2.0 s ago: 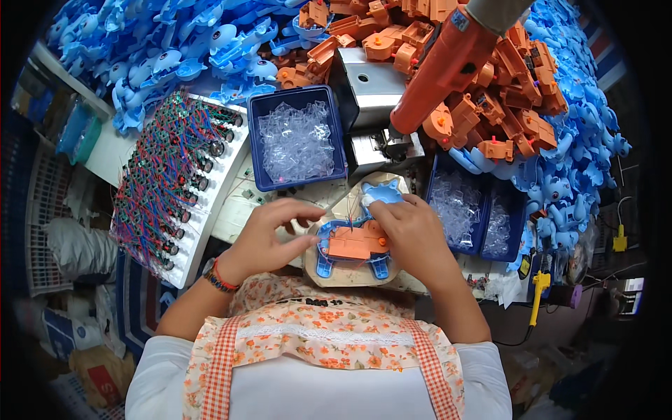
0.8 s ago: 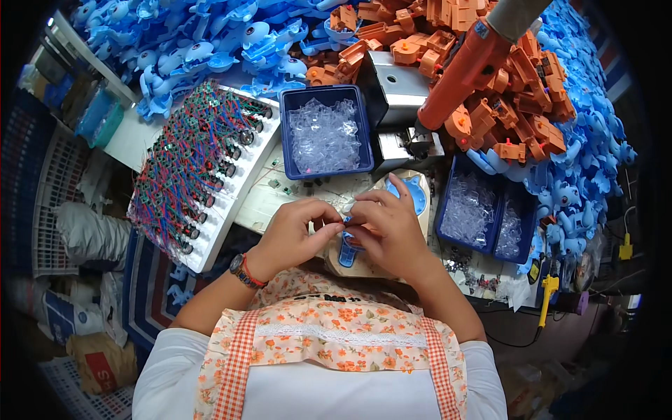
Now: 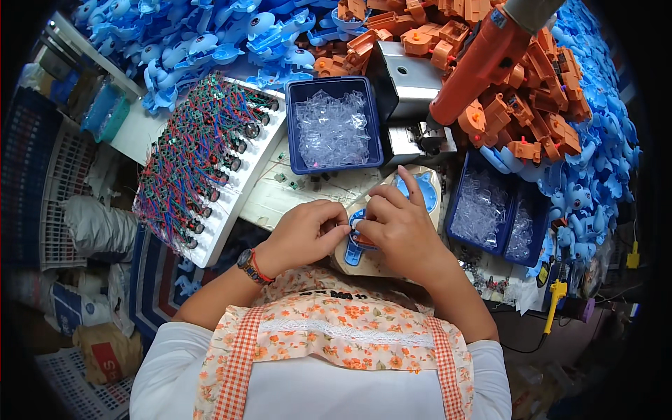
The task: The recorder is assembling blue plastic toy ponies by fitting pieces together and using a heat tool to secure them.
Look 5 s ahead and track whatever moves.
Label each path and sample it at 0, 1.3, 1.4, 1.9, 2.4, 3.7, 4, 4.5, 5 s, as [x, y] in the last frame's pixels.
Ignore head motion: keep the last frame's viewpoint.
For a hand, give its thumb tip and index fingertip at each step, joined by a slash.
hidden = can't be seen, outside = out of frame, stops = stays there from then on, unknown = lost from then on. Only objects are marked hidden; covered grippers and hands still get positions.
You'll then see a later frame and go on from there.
thin wire harness with small lights: [352, 227] [353, 232] [352, 233] [353, 232] [350, 229] [351, 233] [352, 231] [374, 214] [385, 215]
left hand: [345, 231]/[339, 228] [351, 233]/[340, 217] [351, 233]/[340, 217] [352, 234]/[340, 218] [342, 233]/[337, 225] [349, 233]/[337, 223] [353, 233]/[331, 222] [360, 216]/[359, 198] [376, 223]/[374, 217]
right hand: [367, 236]/[365, 229] [367, 237]/[363, 232] [366, 236]/[362, 232] [372, 227]/[365, 215] [367, 235]/[363, 229] [364, 237]/[362, 231] [365, 234]/[361, 226] [393, 230]/[401, 219] [392, 227]/[401, 216]

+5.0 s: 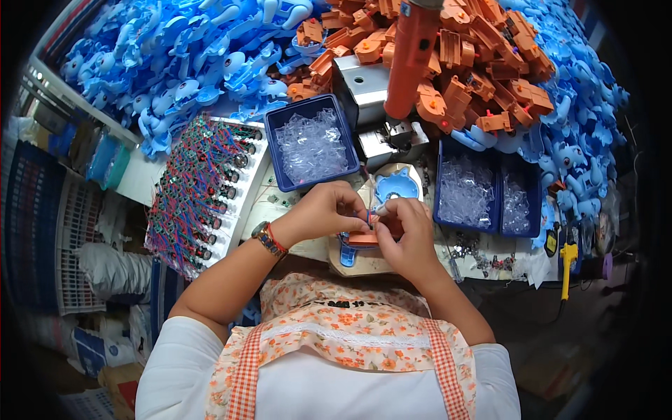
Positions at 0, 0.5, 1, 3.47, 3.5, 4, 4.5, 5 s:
thin wire harness with small lights: [371, 215] [369, 217] [381, 226] [385, 225] stops
left hand: [364, 224]/[362, 219] [362, 223]/[357, 215] [367, 229]/[367, 223] [376, 253]/[388, 243] stops
right hand: [380, 225]/[386, 213] [379, 228]/[381, 223] [393, 249]/[395, 239] [422, 230]/[426, 220] [423, 230]/[426, 220] [418, 232]/[420, 227] [418, 237]/[422, 234] [419, 239]/[421, 235]

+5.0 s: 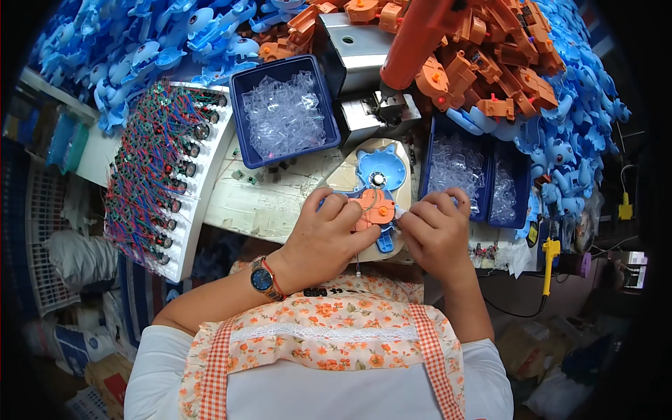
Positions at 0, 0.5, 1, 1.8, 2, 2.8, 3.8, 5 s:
small clear plastic piece: hidden hidden hidden hidden [499, 189] [406, 219] [399, 222] hidden
left hand: [358, 243]/[377, 230] [359, 242]/[378, 230] [357, 243]/[377, 231] [342, 245]/[367, 230] [346, 244]/[375, 229] [353, 239]/[379, 221] [353, 237]/[379, 219] [335, 236]/[348, 207]
right hand: [405, 225]/[408, 221] [405, 222]/[409, 220] [404, 241]/[403, 229] [510, 190]/[508, 182] [504, 191]/[505, 187] [405, 237]/[414, 212] [405, 232]/[408, 225] [563, 60]/[560, 55]

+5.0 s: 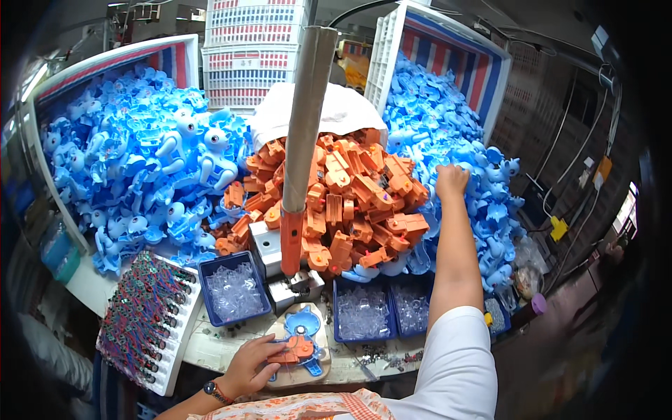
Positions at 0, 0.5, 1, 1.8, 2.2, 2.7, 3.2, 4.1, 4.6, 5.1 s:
blue pony shell half with painted eye: hidden [486, 162] [274, 337] [260, 345] [264, 344] [268, 344] [274, 338] [287, 340] [290, 338] [294, 339]
left hand: [278, 367]/[284, 348] [280, 358]/[288, 343] [272, 343]/[282, 333] [269, 366]/[264, 352] [270, 364]/[266, 348] [275, 364]/[269, 341] [271, 349]/[267, 334] [271, 381]/[270, 366] [267, 368]/[269, 340] [265, 370]/[267, 342]
right hand: [443, 171]/[441, 168] [502, 168]/[496, 161] [346, 300]/[331, 296] [276, 364]/[276, 357] [275, 361]/[274, 355] [279, 357]/[278, 354] [290, 344]/[290, 323] [317, 355]/[321, 356] [317, 376]/[315, 352] [306, 380]/[309, 346]

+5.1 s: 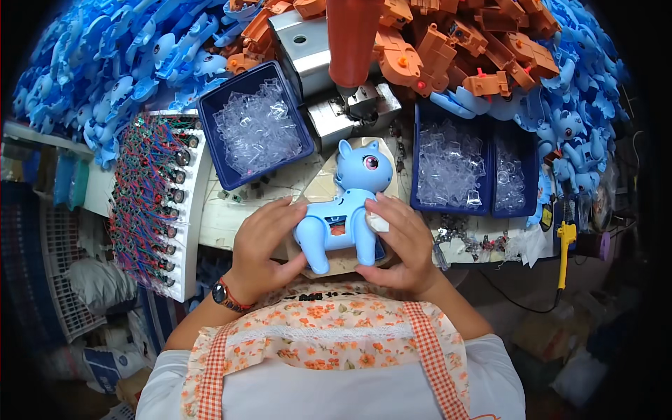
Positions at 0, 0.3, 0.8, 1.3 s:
orange electric screwdriver: [353, 29] [353, 29] [353, 29] [377, 13]
left hand: [303, 249]/[306, 209] [304, 250]/[307, 208] [301, 244]/[315, 203] [372, 187]/[367, 149]
right hand: [357, 267]/[368, 218] [356, 269]/[370, 223] [370, 262]/[388, 206] outside

